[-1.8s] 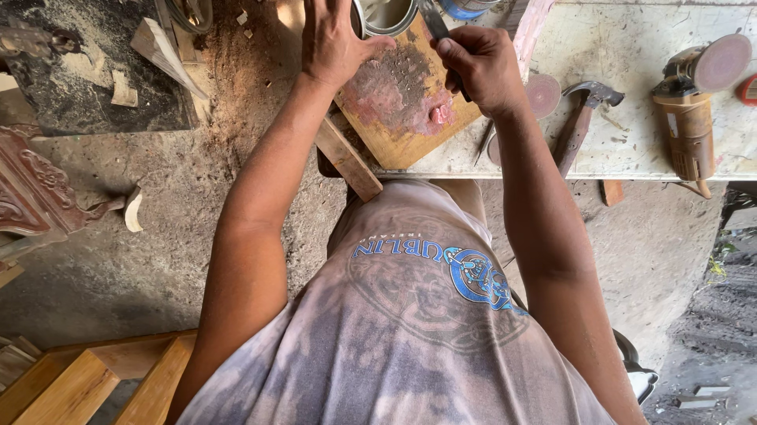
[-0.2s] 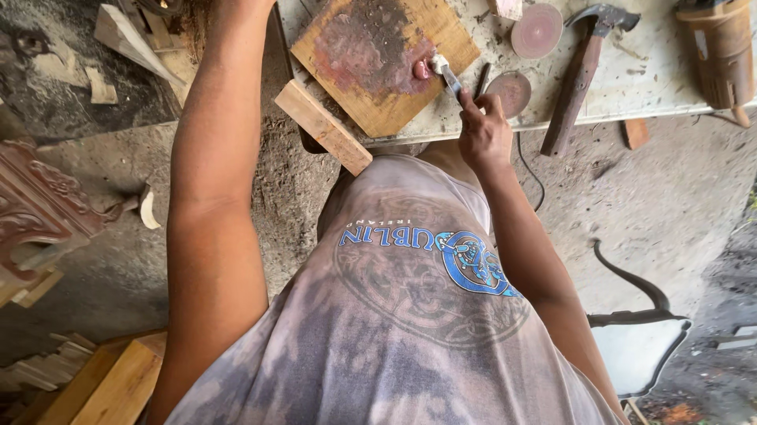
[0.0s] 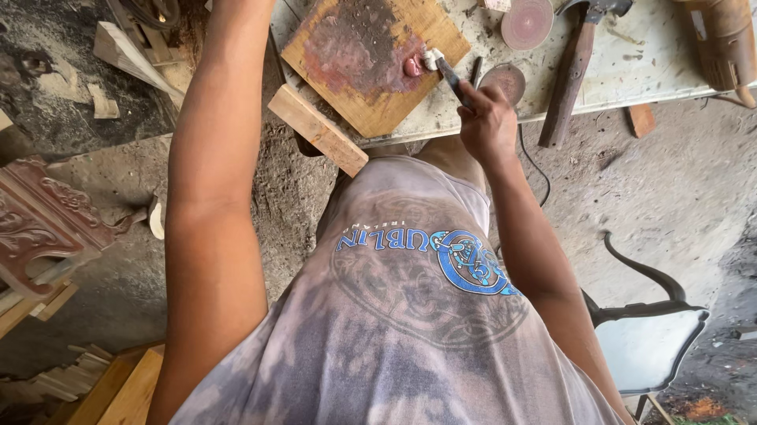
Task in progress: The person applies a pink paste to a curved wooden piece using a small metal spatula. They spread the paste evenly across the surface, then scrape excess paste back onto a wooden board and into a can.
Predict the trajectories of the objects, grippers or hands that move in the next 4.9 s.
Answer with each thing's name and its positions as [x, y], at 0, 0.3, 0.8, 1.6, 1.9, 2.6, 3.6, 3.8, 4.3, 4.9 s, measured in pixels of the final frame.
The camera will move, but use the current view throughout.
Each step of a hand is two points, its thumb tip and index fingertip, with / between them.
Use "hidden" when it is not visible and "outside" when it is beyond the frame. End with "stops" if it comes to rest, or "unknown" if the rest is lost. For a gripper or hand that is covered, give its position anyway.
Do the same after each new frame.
small metal spatula: [451, 78] [454, 70] [449, 64] [453, 36] [445, 54] [444, 49] [448, 41] [451, 65] [443, 53] [434, 54]
right hand: [467, 108]/[463, 85] [476, 101]/[457, 81] [456, 95]/[450, 76] [465, 84]/[454, 68] [462, 87]/[452, 70] [451, 83]/[440, 68] [455, 76]/[443, 63] [458, 78]/[449, 61] [453, 76]/[444, 61] [455, 83]/[440, 67]

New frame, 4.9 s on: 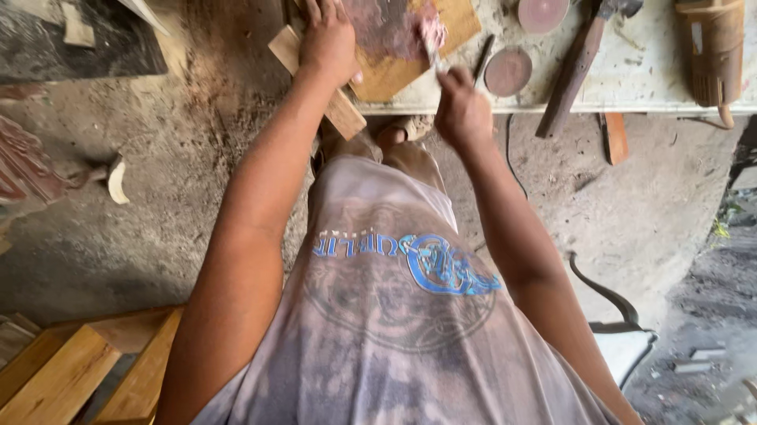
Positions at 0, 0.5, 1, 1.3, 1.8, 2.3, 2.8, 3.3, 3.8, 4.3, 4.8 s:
small metal spatula: [435, 61] [437, 62] [442, 57] [435, 85] [427, 76] [431, 74] [429, 75] [435, 69] stops
right hand: [452, 92]/[440, 75] [452, 95]/[441, 75] [457, 87]/[444, 71] [455, 84]/[442, 75] [446, 80]/[436, 72] [451, 85]/[441, 81] [448, 79]/[439, 76] [455, 79]/[447, 77] [453, 76]/[447, 71] [452, 83]/[444, 76] [450, 82]/[441, 71]

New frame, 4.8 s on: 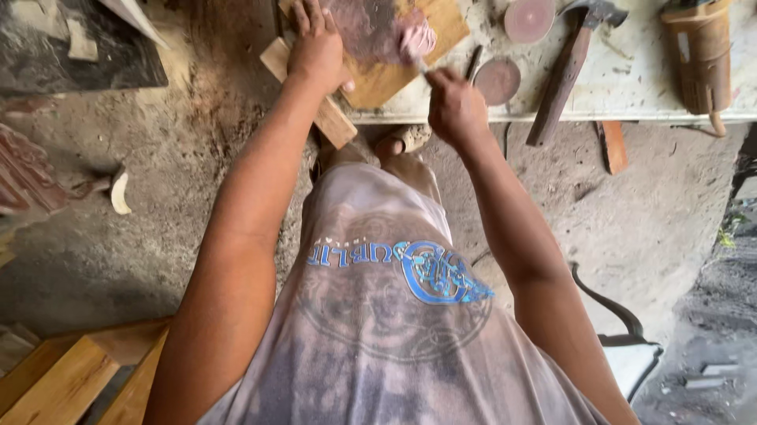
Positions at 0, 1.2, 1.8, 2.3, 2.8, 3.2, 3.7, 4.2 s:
small metal spatula: [423, 68] [417, 49] [408, 77] [415, 65] [417, 63] [451, 57] [413, 77] [439, 65]
right hand: [438, 81]/[429, 70] [434, 82]/[427, 71] [426, 87]/[416, 76] [433, 81]/[422, 68] [434, 83]/[426, 71] [463, 85]/[450, 77] [434, 88]/[429, 79] [446, 77]/[440, 72]

